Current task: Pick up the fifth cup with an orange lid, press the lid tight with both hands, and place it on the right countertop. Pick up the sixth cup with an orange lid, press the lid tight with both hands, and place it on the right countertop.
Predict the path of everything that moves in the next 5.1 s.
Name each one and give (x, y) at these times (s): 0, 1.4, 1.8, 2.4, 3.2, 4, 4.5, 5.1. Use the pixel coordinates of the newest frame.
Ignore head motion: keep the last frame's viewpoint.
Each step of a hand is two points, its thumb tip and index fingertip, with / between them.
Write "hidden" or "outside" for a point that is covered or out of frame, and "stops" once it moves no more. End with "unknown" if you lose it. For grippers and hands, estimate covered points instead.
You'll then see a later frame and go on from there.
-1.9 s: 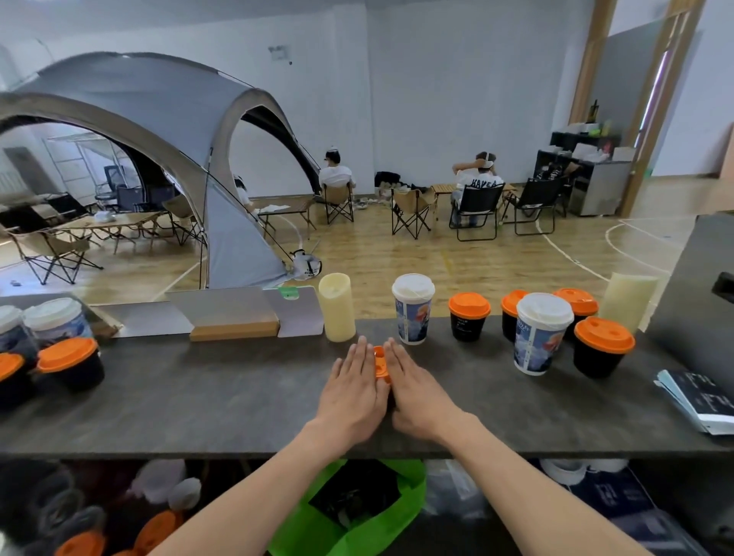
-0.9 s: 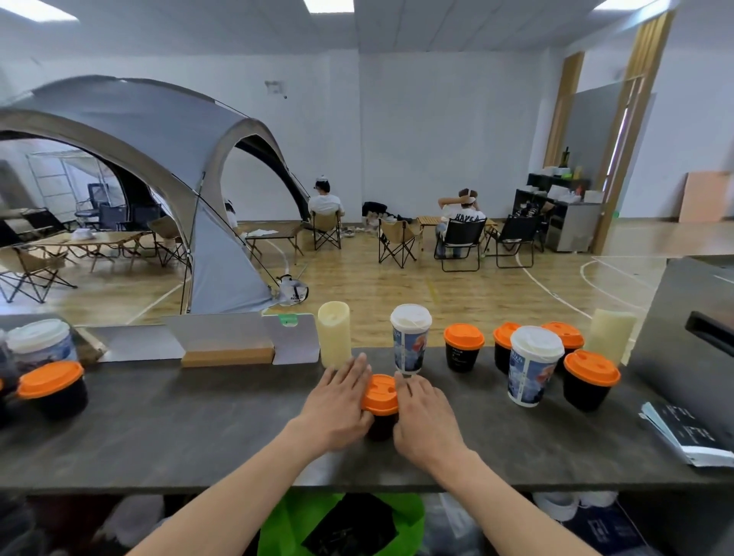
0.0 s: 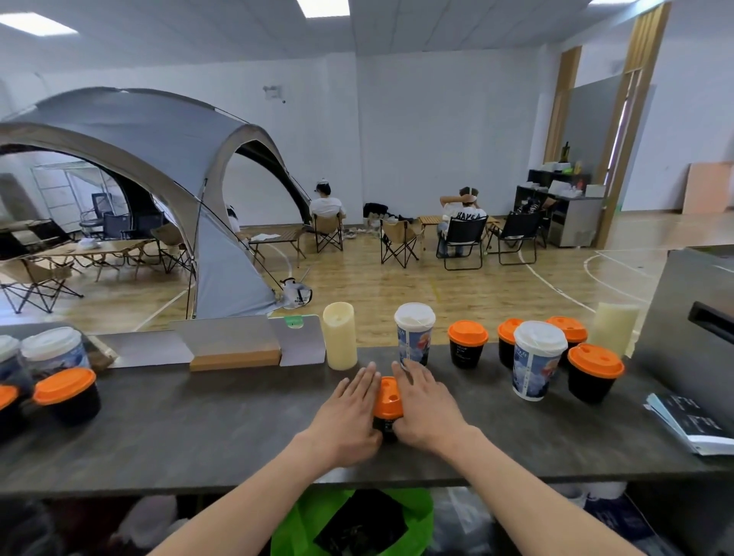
black cup with orange lid: (389, 405) (396, 354) (398, 351) (400, 351) (429, 362) (482, 376) stops
left hand: (379, 426)/(380, 367) (377, 352)/(374, 349) (375, 352)/(374, 346) (380, 353)/(380, 348) (417, 403)/(428, 368) (473, 406)/(482, 380) (381, 382)/(370, 365) (111, 396)/(96, 378)
right hand: (396, 418)/(395, 357) (420, 340)/(421, 349) (425, 343)/(421, 350) (427, 347)/(426, 342) (458, 388)/(444, 367) (506, 408)/(500, 398) (408, 396)/(402, 374) (143, 402)/(151, 368)

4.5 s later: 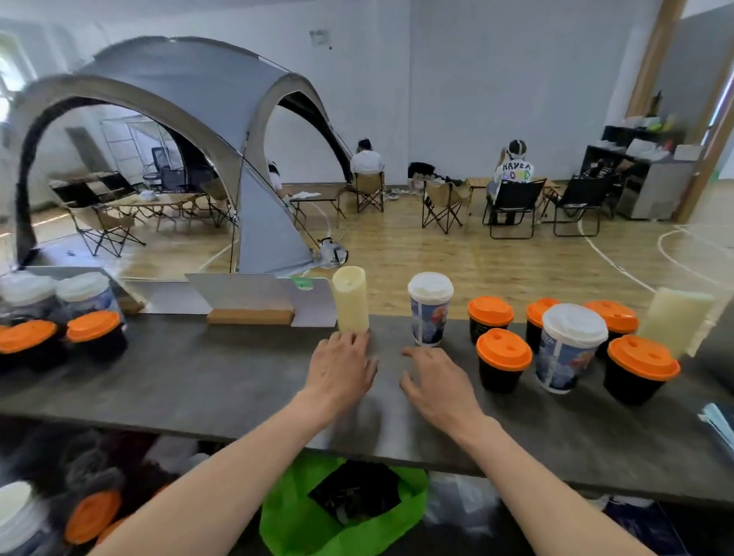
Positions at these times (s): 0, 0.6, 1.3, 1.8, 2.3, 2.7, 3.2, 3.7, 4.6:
black cup with orange lid: (97, 335) (97, 335) (126, 330) (304, 350) (379, 376) (380, 371) (379, 375) (377, 372) (372, 377)
left hand: (378, 355)/(370, 335) (121, 342)/(109, 323) (99, 337)/(96, 315) (283, 362)/(286, 333) (362, 385)/(368, 358) (372, 368)/(365, 332) (357, 361)/(361, 329) (367, 369)/(361, 333) (353, 367)/(357, 330)
right hand: (405, 372)/(403, 348) (148, 350)/(159, 318) (121, 340)/(125, 308) (293, 366)/(303, 336) (371, 397)/(383, 365) (382, 393)/(387, 334) (388, 387)/(397, 339) (376, 410)/(385, 340) (382, 385)/(389, 329)

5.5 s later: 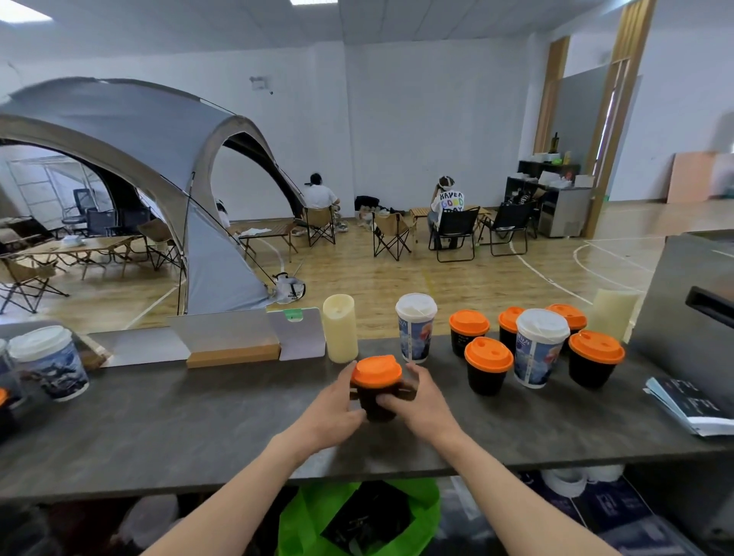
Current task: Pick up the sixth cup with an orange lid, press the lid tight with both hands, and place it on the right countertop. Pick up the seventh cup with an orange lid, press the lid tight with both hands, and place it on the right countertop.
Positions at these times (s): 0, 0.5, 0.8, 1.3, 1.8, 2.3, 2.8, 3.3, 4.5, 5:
black cup with orange lid: (377, 386) (382, 346) (380, 342) (385, 339) (386, 334) (388, 340) (407, 356) (428, 370) hidden hidden
left hand: (368, 411)/(364, 365) (361, 350)/(363, 347) (369, 343)/(366, 344) (372, 343)/(365, 338) (371, 337)/(365, 330) (377, 351)/(366, 335) (390, 393)/(383, 341) (409, 405)/(414, 365) outside outside
right hand: (378, 401)/(406, 365) (399, 332)/(401, 342) (400, 329)/(402, 337) (409, 331)/(406, 336) (416, 332)/(410, 336) (404, 341)/(412, 338) (420, 395)/(432, 337) (448, 402)/(453, 352) (40, 415)/(46, 370) outside

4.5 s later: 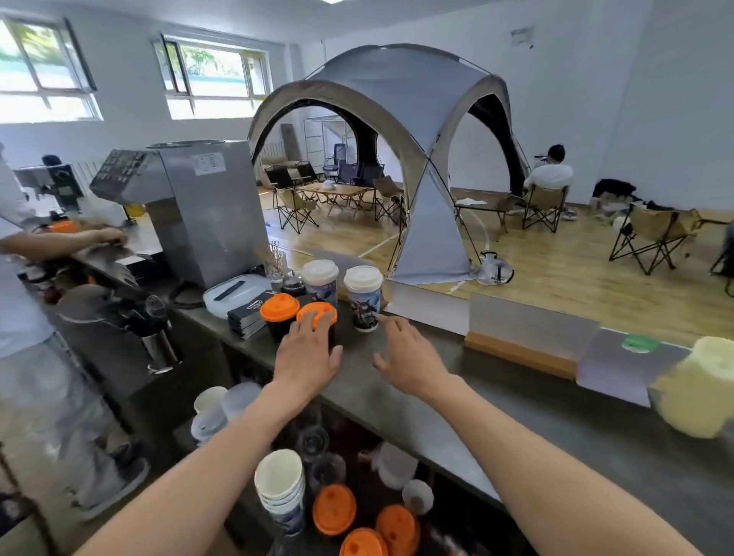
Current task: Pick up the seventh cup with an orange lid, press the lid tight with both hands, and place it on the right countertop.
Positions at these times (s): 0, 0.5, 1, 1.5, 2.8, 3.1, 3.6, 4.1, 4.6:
black cup with orange lid: (318, 318) (320, 327) (496, 361) (689, 496) (697, 501) (692, 499) (695, 501) (700, 507) (694, 503)
left hand: (340, 347)/(329, 312) (310, 338)/(302, 310) (488, 348)/(480, 338) outside/(701, 469) outside outside outside outside outside
right hand: (377, 354)/(382, 313) (319, 350)/(326, 308) (511, 391)/(520, 352) outside outside outside outside outside outside

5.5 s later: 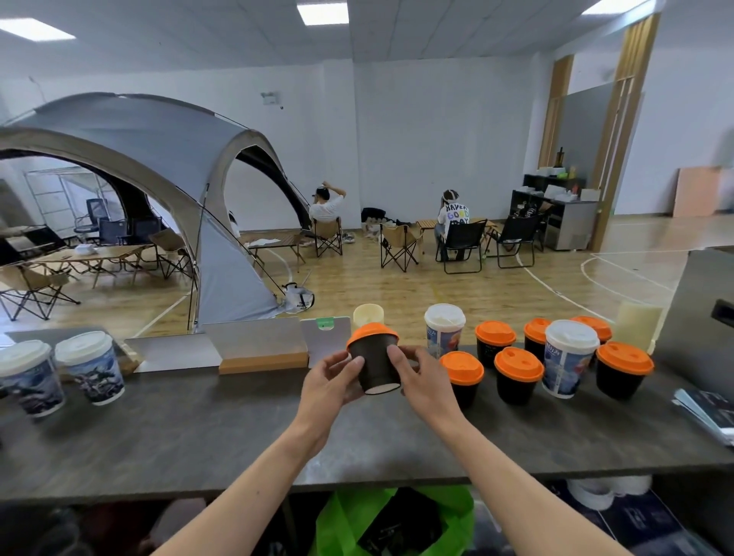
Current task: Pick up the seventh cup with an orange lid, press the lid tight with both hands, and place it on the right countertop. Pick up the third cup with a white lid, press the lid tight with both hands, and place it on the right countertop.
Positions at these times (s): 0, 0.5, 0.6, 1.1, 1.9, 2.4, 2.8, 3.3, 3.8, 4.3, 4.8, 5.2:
black cup with orange lid: (376, 359) (377, 349) (377, 347) (366, 351) (387, 379) (513, 401) (633, 407) (664, 413) (675, 415) stops
left hand: (360, 361)/(351, 356) (357, 366)/(352, 351) (358, 364)/(353, 351) (339, 362)/(343, 352) (361, 382)/(361, 370) (509, 446)/(504, 386) (642, 468)/(643, 403) (676, 451)/(665, 412) (542, 424)/(528, 388) (251, 432)/(238, 397) (51, 419)/(34, 391) (68, 374)/(58, 347)
right hand: (389, 347)/(395, 350) (388, 346)/(399, 341) (393, 345)/(404, 340) (380, 359)/(389, 339) (405, 387)/(412, 368) (556, 432)/(554, 391) (692, 444)/(666, 408) (728, 448)/(718, 422) (573, 418)/(564, 392) (295, 416)/(296, 384) (103, 402)/(117, 365) (61, 369)/(86, 339)

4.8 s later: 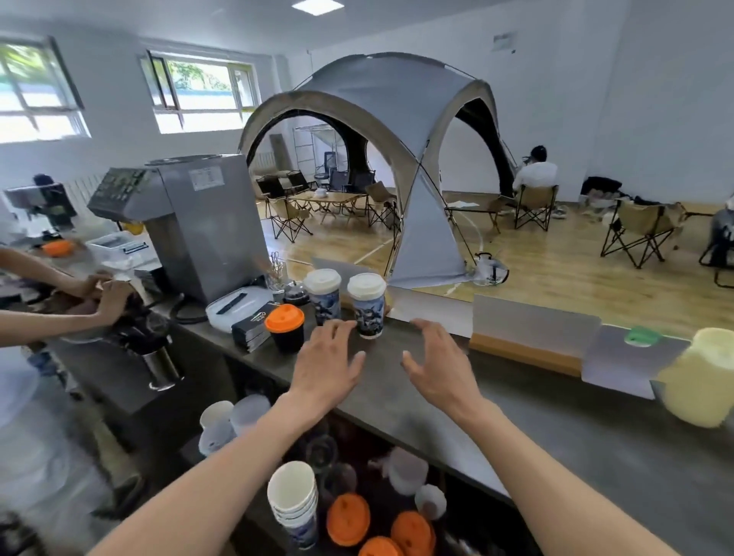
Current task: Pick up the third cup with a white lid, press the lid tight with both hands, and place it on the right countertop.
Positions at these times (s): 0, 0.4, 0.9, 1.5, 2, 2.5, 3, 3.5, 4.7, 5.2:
blue printed cup with white lid: (367, 304) (366, 303) (419, 309) (723, 459) outside outside outside outside (722, 479) (709, 469)
left hand: (362, 351)/(350, 321) (363, 309)/(356, 283) (417, 312)/(407, 279) outside outside outside outside outside outside outside/(728, 467)
right hand: (403, 352)/(414, 319) (358, 304)/(372, 280) (425, 313)/(436, 277) outside outside outside outside outside outside outside

